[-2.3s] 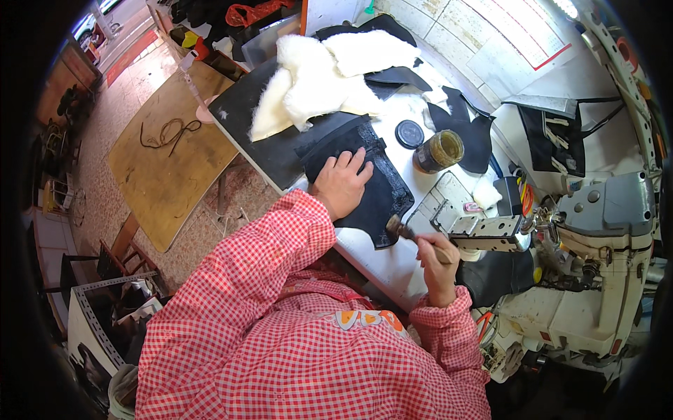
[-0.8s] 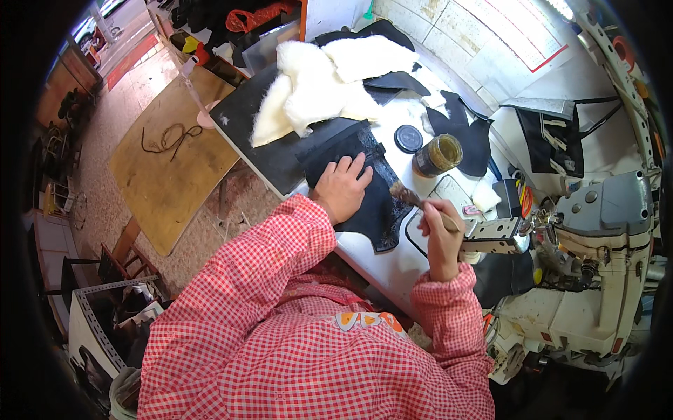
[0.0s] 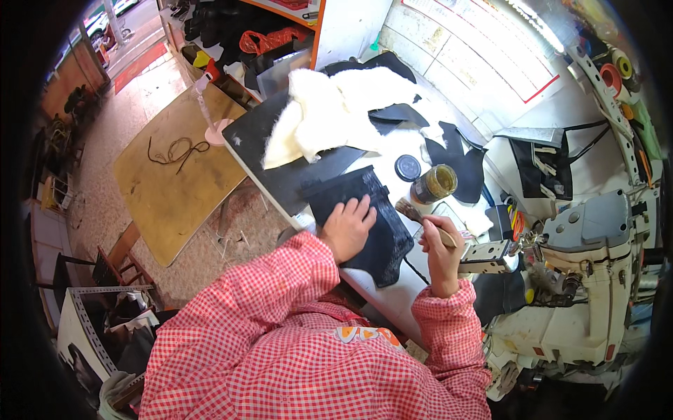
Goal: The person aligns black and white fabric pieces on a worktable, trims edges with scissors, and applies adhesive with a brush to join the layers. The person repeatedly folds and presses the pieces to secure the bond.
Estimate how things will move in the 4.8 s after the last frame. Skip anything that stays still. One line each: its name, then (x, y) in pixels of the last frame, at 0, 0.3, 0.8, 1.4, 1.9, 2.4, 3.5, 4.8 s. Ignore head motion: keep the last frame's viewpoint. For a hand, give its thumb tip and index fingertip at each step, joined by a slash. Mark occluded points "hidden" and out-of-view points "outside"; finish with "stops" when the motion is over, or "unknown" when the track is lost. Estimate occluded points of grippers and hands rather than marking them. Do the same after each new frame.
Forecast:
wooden-handled glue brush: (423, 222) (390, 184) (415, 230) (414, 286) (422, 288) (427, 269) (446, 274) hidden
left hand: (366, 225)/(372, 209) (366, 230)/(372, 213) (367, 229)/(371, 213) (364, 228)/(370, 211) (363, 228)/(369, 211) (362, 229)/(369, 211) (385, 255)/(390, 235) (373, 38)/(371, 40)
right hand: (424, 222)/(422, 220) (391, 183)/(387, 185) (419, 224)/(414, 228) (423, 285)/(414, 285) (423, 291)/(415, 289) (435, 273)/(424, 268) (385, 287)/(404, 270) (379, 314)/(398, 295)

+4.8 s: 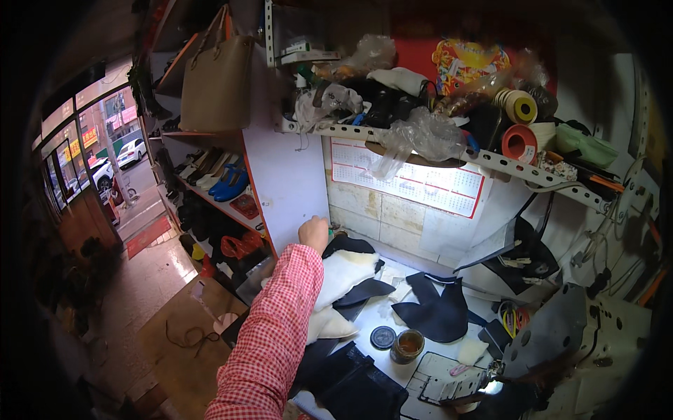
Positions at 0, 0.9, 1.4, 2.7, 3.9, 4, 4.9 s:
round black jar lid: (383, 337) (383, 337) (388, 336) (412, 339) stops
black leather piece with white fleece lining: (347, 273) (347, 273) (347, 273) (347, 273) (279, 378) outside outside
left hand: (322, 225)/(322, 227) (349, 233)/(350, 220) (382, 352)/(390, 328) (397, 335)/(384, 307) (221, 346)/(237, 332) (242, 388)/(267, 376) outside
right hand: outside outside outside outside (366, 419)/(349, 412) outside/(309, 418) outside

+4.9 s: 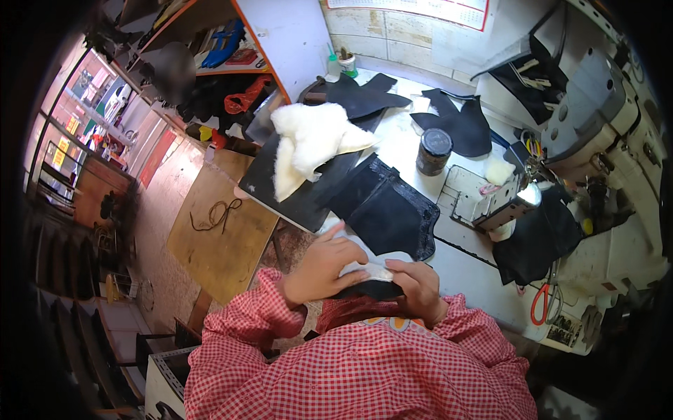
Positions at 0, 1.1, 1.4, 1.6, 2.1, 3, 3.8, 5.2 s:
black leather panel with strap: (385, 213) (385, 213) (385, 213) (385, 213) (385, 213) (386, 164) (379, 173) (349, 213)
black leather piece with white fleece lining: (368, 275) (356, 267) (368, 246) (379, 238) (392, 251) (401, 229) (397, 242) (401, 251)
left hand: (361, 286)/(374, 245) (305, 234)/(324, 221) (374, 203)/(375, 191) (387, 208)/(386, 196) (384, 224)/(387, 218) (407, 199)/(407, 196) (404, 211)/(401, 206) (399, 221)/(400, 213)
right hand: (386, 284)/(392, 275) (376, 284)/(379, 272) (400, 259)/(400, 249) (406, 259)/(411, 259) (425, 274)/(431, 270) (415, 265)/(417, 251) (425, 265)/(419, 262) (430, 264)/(432, 251)

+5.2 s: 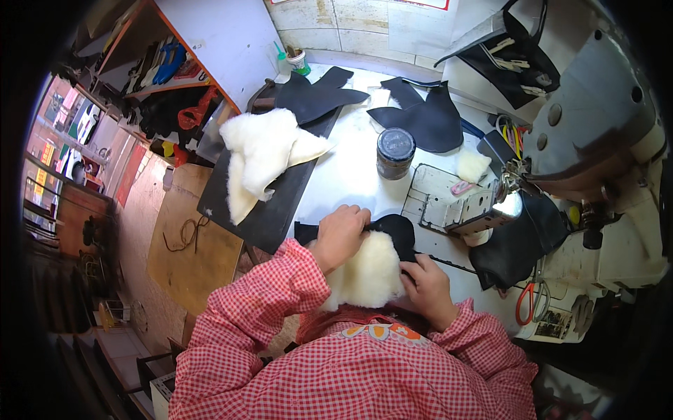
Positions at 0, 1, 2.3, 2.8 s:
black leather panel with strap: (307, 232) (300, 253) (316, 247) (321, 243)
black leather piece with white fleece lining: (368, 266) (373, 277) stops
left hand: (364, 232)/(364, 223) (365, 248)/(355, 245) (367, 250)/(372, 240) (368, 242)/(369, 232)
right hand: (401, 275)/(402, 262) (415, 270)/(415, 260) (408, 280)/(421, 255) (407, 281)/(411, 260)

